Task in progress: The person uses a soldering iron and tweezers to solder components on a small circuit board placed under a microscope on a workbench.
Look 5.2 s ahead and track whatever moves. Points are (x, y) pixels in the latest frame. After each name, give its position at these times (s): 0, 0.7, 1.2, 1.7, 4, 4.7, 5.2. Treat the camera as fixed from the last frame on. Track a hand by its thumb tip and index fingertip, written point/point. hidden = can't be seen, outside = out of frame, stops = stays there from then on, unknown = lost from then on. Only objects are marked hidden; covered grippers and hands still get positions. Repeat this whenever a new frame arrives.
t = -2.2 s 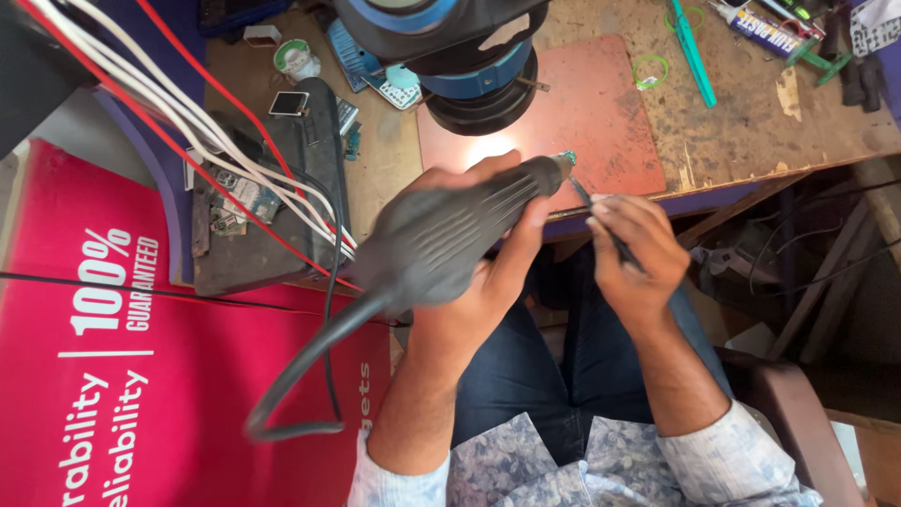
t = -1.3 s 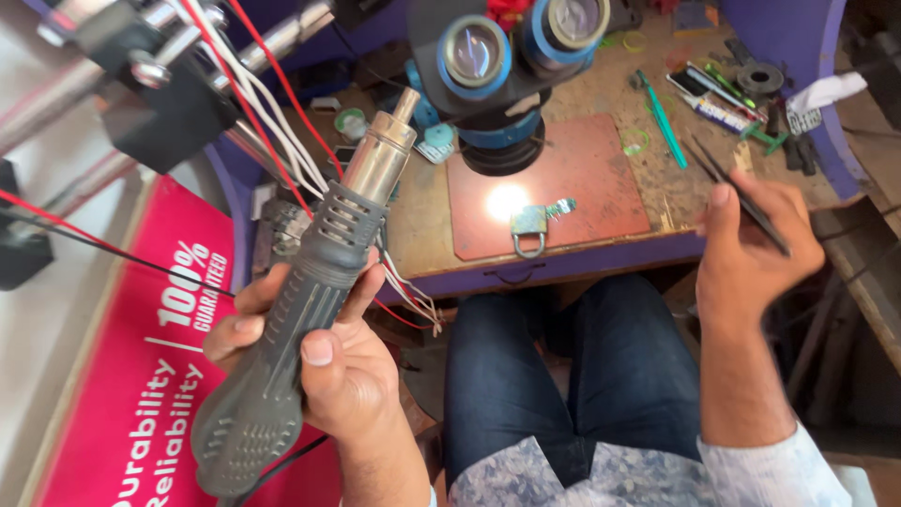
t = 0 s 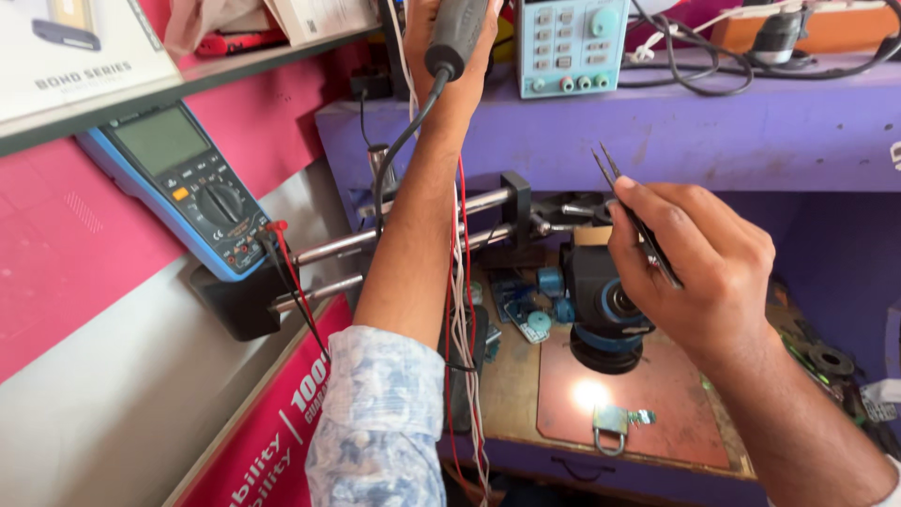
black hot air gun: (458, 28) outside (433, 9) hidden hidden hidden hidden
black tweezers: (641, 223) (671, 234) (681, 260) (694, 267) (724, 354) stops
metal padlock: (610, 424) (610, 424) (610, 424) (610, 424) hidden hidden (553, 375)
left hand: (494, 4)/outside outside outside outside (572, 387)/(575, 378) (599, 403)/(601, 383) (614, 401)/(610, 389)
right hand: (622, 200)/(625, 182) (646, 213)/(653, 197) (656, 235)/(664, 219) (667, 245)/(678, 233) unknown

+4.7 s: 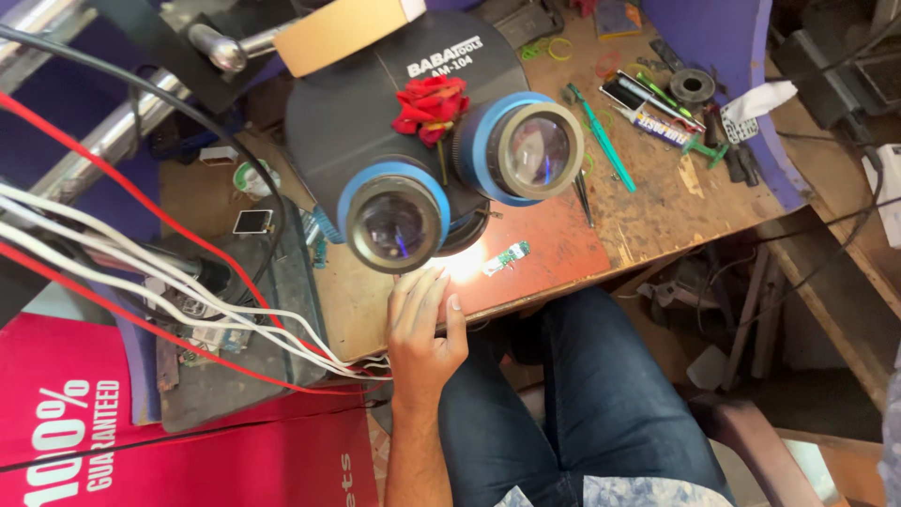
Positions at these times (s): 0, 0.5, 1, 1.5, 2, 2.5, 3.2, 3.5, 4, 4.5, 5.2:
soldering iron: hidden (673, 307) (648, 304) (626, 301) (603, 298) (608, 305) (628, 319) (625, 321) (622, 317) stops
black and blue microscope: (422, 148) (422, 148) (422, 148) (422, 148) (422, 148) (422, 148) (474, 159) (418, 128) (491, 151) stops
small green circuit board: (507, 258) (507, 258) hidden hidden hidden (503, 263) (514, 270) (514, 270) (514, 270) (503, 273) (501, 278)
metal padlock: hidden (368, 283) (377, 281) (386, 280) (395, 279) stops
left hand: (448, 296)/(443, 273) (463, 290)/(454, 278) (473, 285)/(462, 260) (479, 283)/(461, 251) (492, 289)/(473, 262) (494, 304)/(472, 269) (482, 180)/(412, 124) (565, 103)/(555, 97) (475, 252)/(474, 241) (486, 290)/(478, 276) (484, 293)/(471, 280)
right hand: (682, 411)/(673, 393) (654, 285)/(636, 262) (589, 280)/(590, 267) (628, 211)/(630, 202) (548, 270)/(547, 260) (553, 276)/(548, 268) (564, 288)/(559, 280) (565, 291)/(558, 283) (564, 289)/(559, 280) (557, 294)/(553, 285) (554, 288)/(550, 280)

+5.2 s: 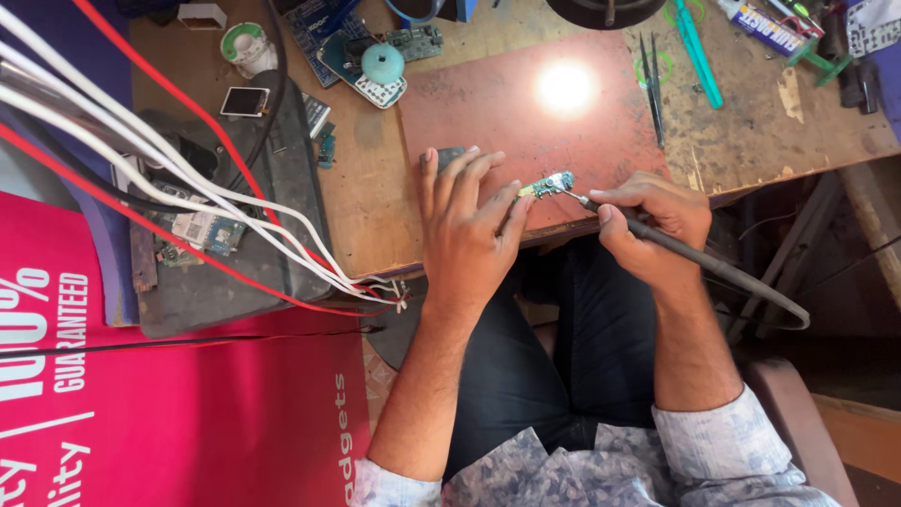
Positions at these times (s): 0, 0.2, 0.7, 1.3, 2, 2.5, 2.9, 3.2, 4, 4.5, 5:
soldering iron: (667, 244) (666, 237) (661, 245) (646, 243) (642, 246) (642, 247) (641, 247) (648, 247) (643, 250) stops
small green circuit board: (548, 186) (547, 186) (545, 184) (549, 171) stops
right hand: (604, 204)/(601, 194) (604, 202)/(601, 192) (605, 205)/(601, 195) (597, 201)/(595, 187) (593, 210)/(594, 192) (593, 211)/(595, 194) (594, 211)/(597, 194) (597, 210)/(599, 193) (588, 215)/(590, 198) stops

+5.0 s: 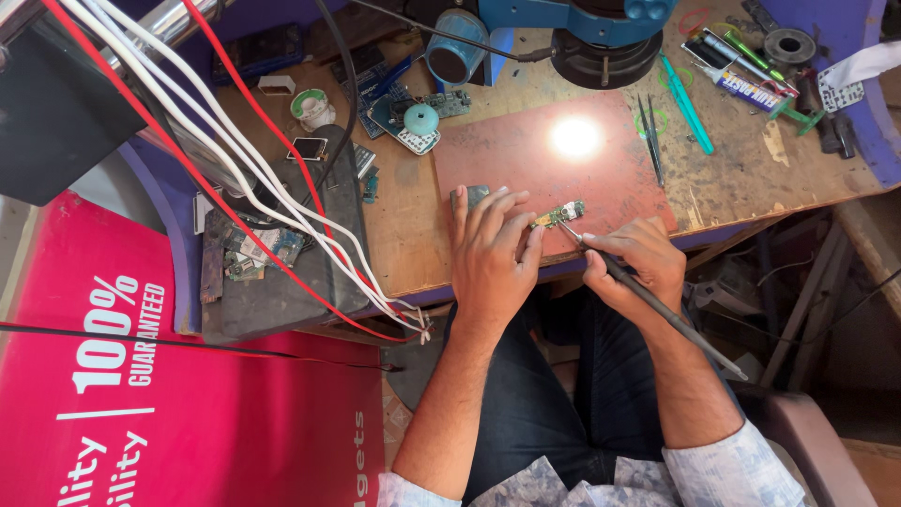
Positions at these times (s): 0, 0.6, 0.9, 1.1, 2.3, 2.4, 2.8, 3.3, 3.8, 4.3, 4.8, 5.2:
soldering iron: (635, 286) (633, 286) (633, 286) (635, 285) outside outside outside (801, 296) (637, 294) (628, 297) stops
small green circuit board: (560, 214) (560, 216) (560, 216) (561, 215) (578, 207) (579, 206) (583, 204) (580, 209) (564, 217) stops
left hand: (537, 228)/(530, 219) (537, 230)/(532, 221) (538, 230)/(533, 221) (538, 229)/(533, 220) (549, 214)/(546, 207) (549, 216)/(546, 207) (552, 215)/(550, 204) (555, 222)/(550, 211) (538, 227)/(533, 217) stops
right hand: (590, 253)/(592, 238) (590, 254)/(592, 239) (590, 255)/(592, 238) (594, 253)/(594, 237) outside outside outside (773, 228)/(771, 213) (594, 253)/(600, 246) (586, 254)/(591, 245) stops

